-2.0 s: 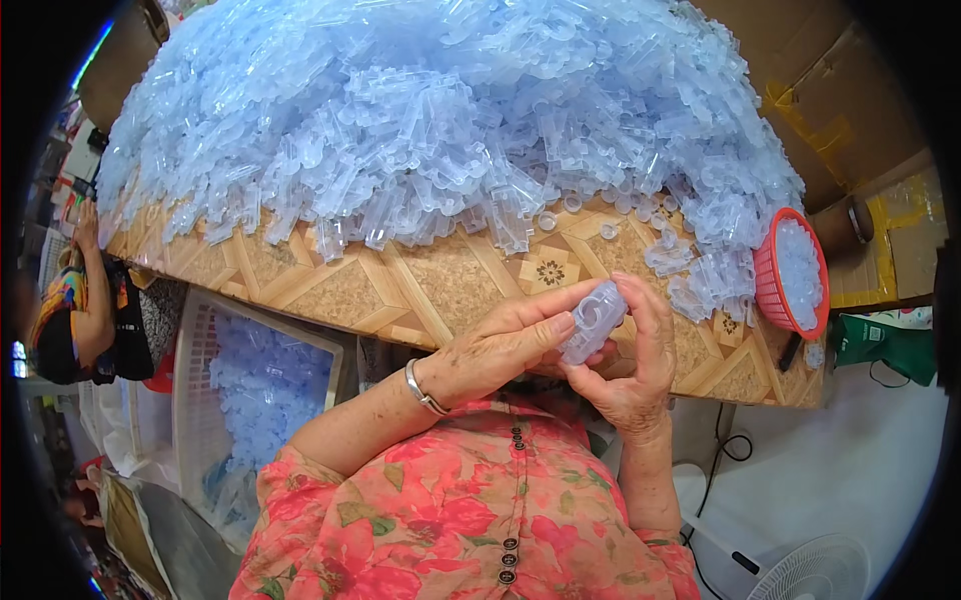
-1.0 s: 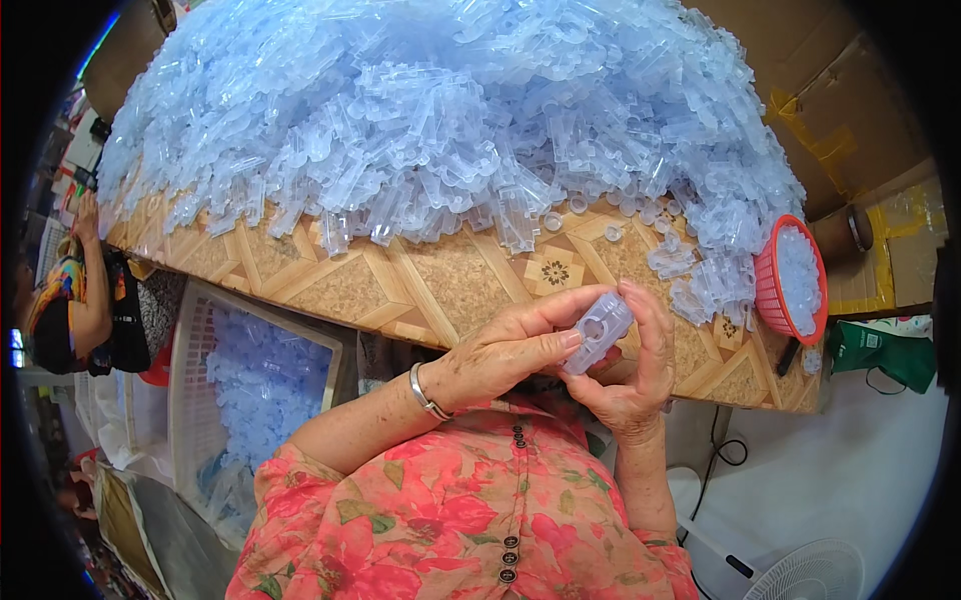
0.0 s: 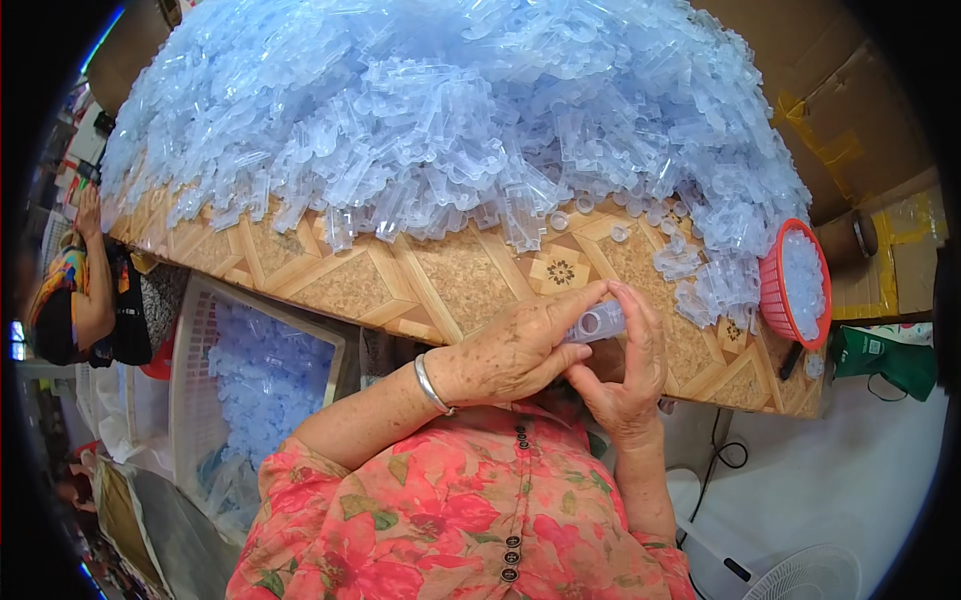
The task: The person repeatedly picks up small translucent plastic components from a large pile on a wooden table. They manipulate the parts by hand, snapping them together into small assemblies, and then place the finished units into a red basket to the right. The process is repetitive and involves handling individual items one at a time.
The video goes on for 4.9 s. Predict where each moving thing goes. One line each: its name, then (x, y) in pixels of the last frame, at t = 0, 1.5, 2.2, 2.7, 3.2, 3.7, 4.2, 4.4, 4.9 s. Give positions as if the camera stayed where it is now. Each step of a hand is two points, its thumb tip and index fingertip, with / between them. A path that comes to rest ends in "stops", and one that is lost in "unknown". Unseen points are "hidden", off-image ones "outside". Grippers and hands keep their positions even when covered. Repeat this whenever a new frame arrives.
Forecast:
translucent blue plastic assembly: (595, 322) (592, 309) (589, 308) (582, 312) (584, 308) (580, 303) (591, 318) (591, 322) (583, 319)
left hand: (581, 357)/(604, 284) (584, 327)/(584, 293) (581, 331)/(585, 284) (576, 332)/(585, 289) (573, 330)/(580, 295) (577, 322)/(572, 269) (599, 306)/(601, 306) (595, 309)/(599, 309) (589, 313)/(594, 309)
right hand: (568, 347)/(616, 288) (626, 260)/(622, 238) (640, 324)/(644, 306) (597, 329)/(605, 302) (591, 319)/(597, 290) (612, 299)/(612, 287) (602, 298)/(594, 302) (600, 299)/(592, 308) (597, 303)/(593, 313)

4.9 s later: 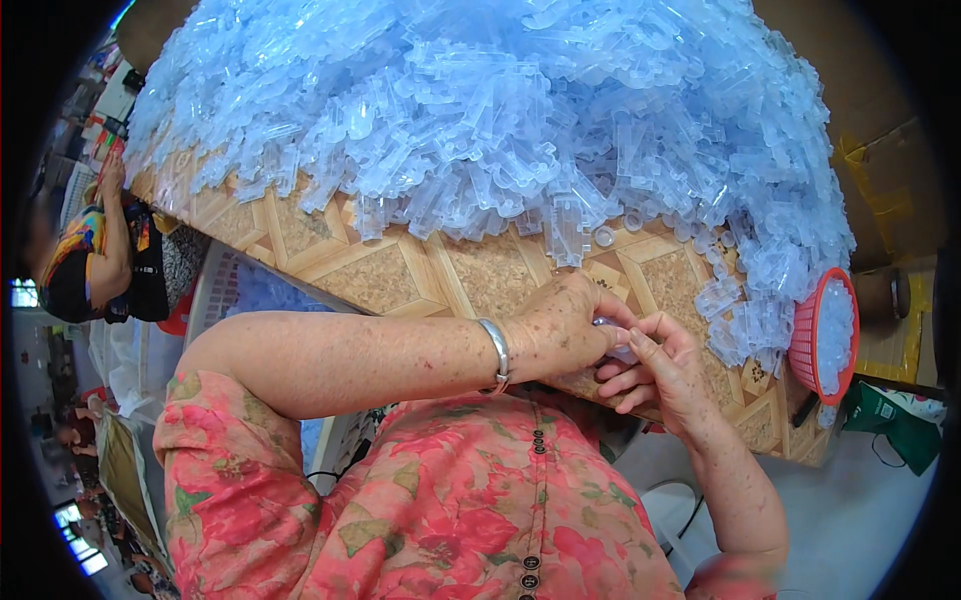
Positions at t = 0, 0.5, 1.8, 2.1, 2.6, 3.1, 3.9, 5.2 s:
translucent blue plastic assembly: (614, 339) (495, 324) hidden hidden hidden hidden hidden hidden
translucent blue plastic shell half: hidden hidden hidden hidden hidden (657, 285) (623, 321) (595, 289)
left hand: (622, 335)/(626, 329) (480, 319)/(502, 305) (578, 338)/(599, 306) (589, 335)/(610, 309) (585, 334)/(606, 310) (588, 331)/(605, 273) (577, 328)/(610, 278) (604, 312)/(605, 283)
right hand: (631, 325)/(624, 332) (632, 333)/(629, 319) (681, 308)/(697, 289) (667, 216)/(681, 179) (670, 210)/(681, 188) (663, 325)/(670, 310) (614, 349)/(653, 297) (637, 387)/(661, 337)

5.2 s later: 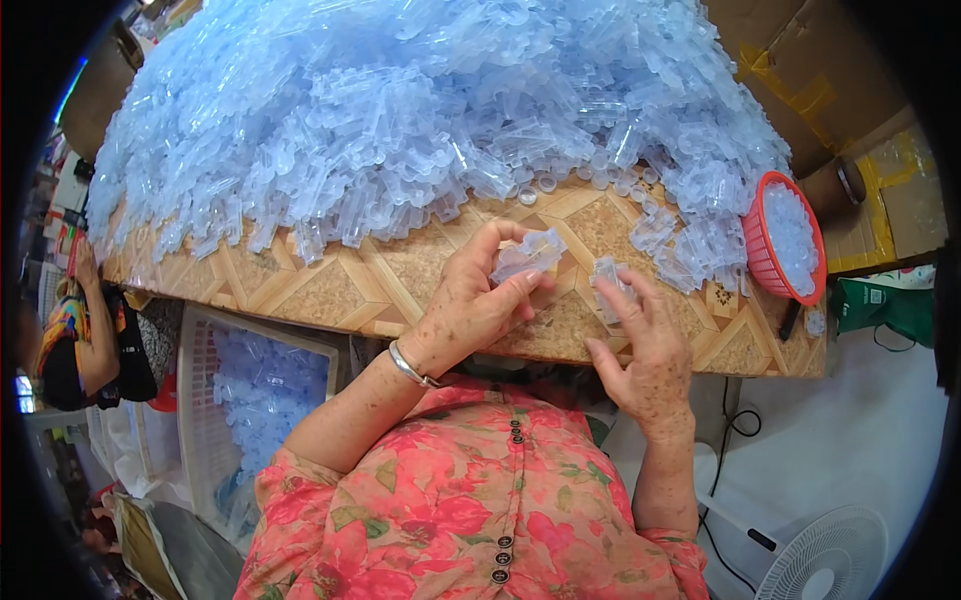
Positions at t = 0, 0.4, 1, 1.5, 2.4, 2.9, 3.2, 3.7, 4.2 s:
translucent blue plastic shell half: (527, 256) (524, 255) (569, 295) (568, 305) (583, 292) (570, 301) stops
translucent blue plastic shell half: (610, 288) (605, 292) (579, 293) (573, 306) (580, 295) (567, 302) stops
small round clear cap: (527, 196) (527, 196) (527, 196) (527, 196) (527, 196) (527, 196) (527, 196) (530, 197) (592, 246)
left hand: (538, 272)/(535, 247) (488, 235)/(534, 230) (552, 285)/(573, 258) (554, 303)/(570, 262) (576, 331)/(583, 261) (548, 313)/(560, 276) stops
right hand: (598, 341)/(603, 282) (612, 327)/(609, 251) (557, 341)/(593, 251) (549, 351)/(583, 256) (538, 324)/(607, 261) (572, 320)/(582, 282) (571, 318)/(580, 280) (546, 212)/(538, 190) (596, 251)/(602, 256)

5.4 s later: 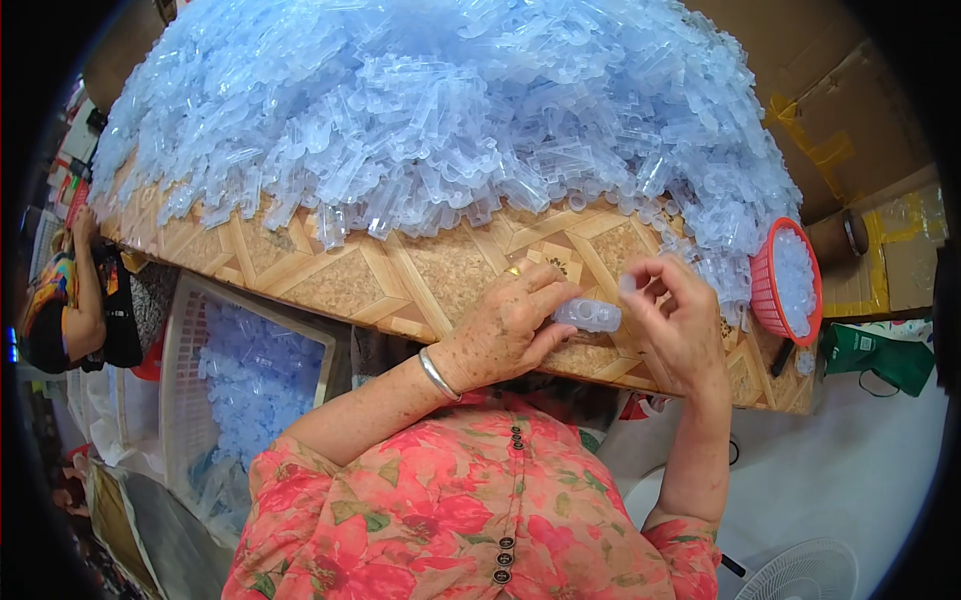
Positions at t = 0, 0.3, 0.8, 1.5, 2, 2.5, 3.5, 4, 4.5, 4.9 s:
translucent blue plastic shell half: (587, 315) (588, 315) (586, 314) (592, 321) (595, 331) (601, 333) hidden hidden hidden hidden
translucent blue plastic shell half: (589, 318) (590, 318) (588, 315) (592, 321) (595, 331) (601, 333) hidden hidden hidden hidden
small round clear cap: (628, 282) (588, 309) hidden hidden hidden hidden hidden hidden hidden hidden
left hand: (567, 330)/(579, 289) (569, 331)/(581, 292) (567, 329)/(578, 293) (595, 308)/(602, 298) (592, 315)/(604, 306) (598, 318)/(608, 310) (442, 278)/(443, 235) (513, 181)/(529, 156) (534, 325)/(560, 273) (545, 330)/(561, 274)
right hand: (623, 304)/(630, 280) (596, 330)/(601, 304) (585, 322)/(595, 295) (596, 305)/(598, 298) (588, 313)/(593, 304) (589, 312)/(599, 302) (605, 303)/(600, 290) (597, 310)/(593, 299) (620, 301)/(617, 284) (650, 313)/(654, 299)

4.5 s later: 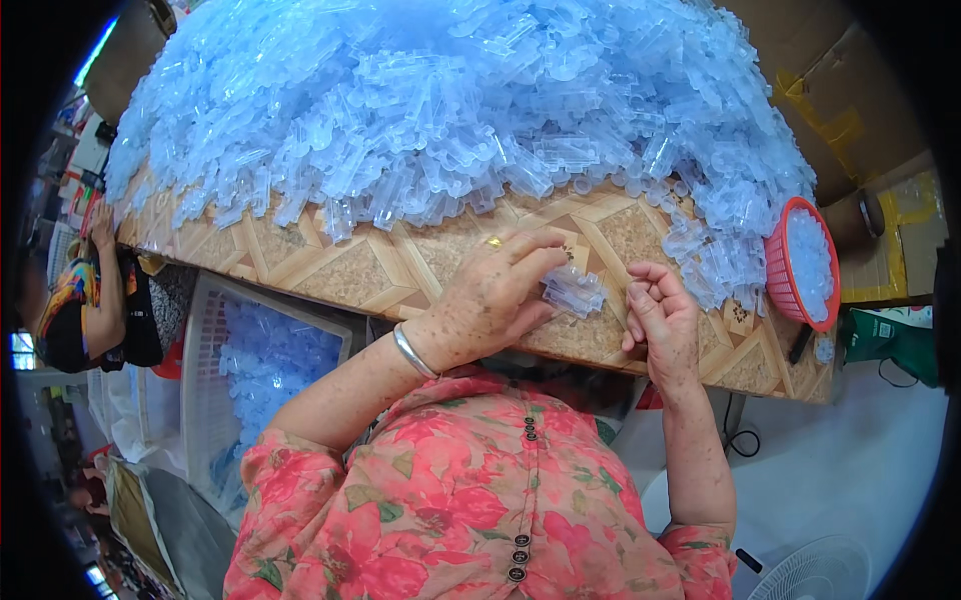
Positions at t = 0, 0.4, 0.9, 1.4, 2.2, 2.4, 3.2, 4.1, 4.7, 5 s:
translucent blue plastic shell half: (574, 291) (575, 293) (571, 288) (568, 279) (587, 280) (596, 286) (601, 295) (608, 303) (613, 296) (605, 297)
translucent blue plastic shell half: hidden hidden (698, 294) (664, 295) (616, 291) (610, 290) (607, 298) (611, 306) (616, 298) (606, 298)
left hand: (542, 310)/(566, 256) (553, 316)/(566, 258) (552, 311)/(570, 251) (561, 301)/(560, 258) (561, 259)/(592, 244) (575, 285)/(599, 255) (585, 301)/(599, 257) (591, 321)/(614, 259) (598, 328)/(620, 259) (589, 324)/(611, 271)
right hand: (630, 285)/(627, 268) (662, 297)/(665, 283) (695, 314)/(710, 299) (650, 334)/(651, 312) (576, 328)/(639, 251) (565, 327)/(628, 252) (563, 335)/(622, 258) (563, 334)/(628, 263) (563, 326)/(638, 262) (583, 326)/(631, 268)

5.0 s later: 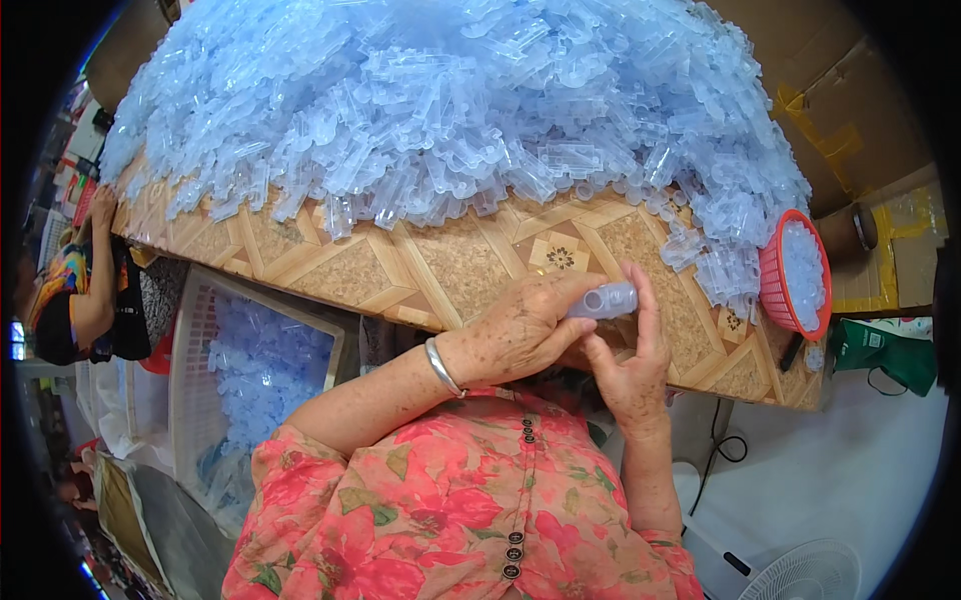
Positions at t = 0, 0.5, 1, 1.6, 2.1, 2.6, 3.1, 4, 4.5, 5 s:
small round clear cap: hidden hidden hidden (650, 230) (635, 279) (644, 274) (586, 296) hidden hidden hidden
left hand: (586, 328)/(609, 276) (571, 315)/(584, 283) (578, 317)/(585, 278) (576, 321)/(585, 279) (572, 321)/(582, 281) (574, 320)/(582, 280) (577, 320)/(582, 285) (579, 307)/(582, 266) (599, 298)/(609, 288) (594, 303)/(609, 287)
right hand: (580, 330)/(629, 273) (591, 325)/(610, 290) (651, 248)/(668, 220) (651, 234)/(653, 225) (640, 289)/(640, 276) (642, 290)/(647, 271) (594, 313)/(597, 289) (620, 288)/(629, 282) (600, 292)/(598, 301) (597, 288)/(596, 295)

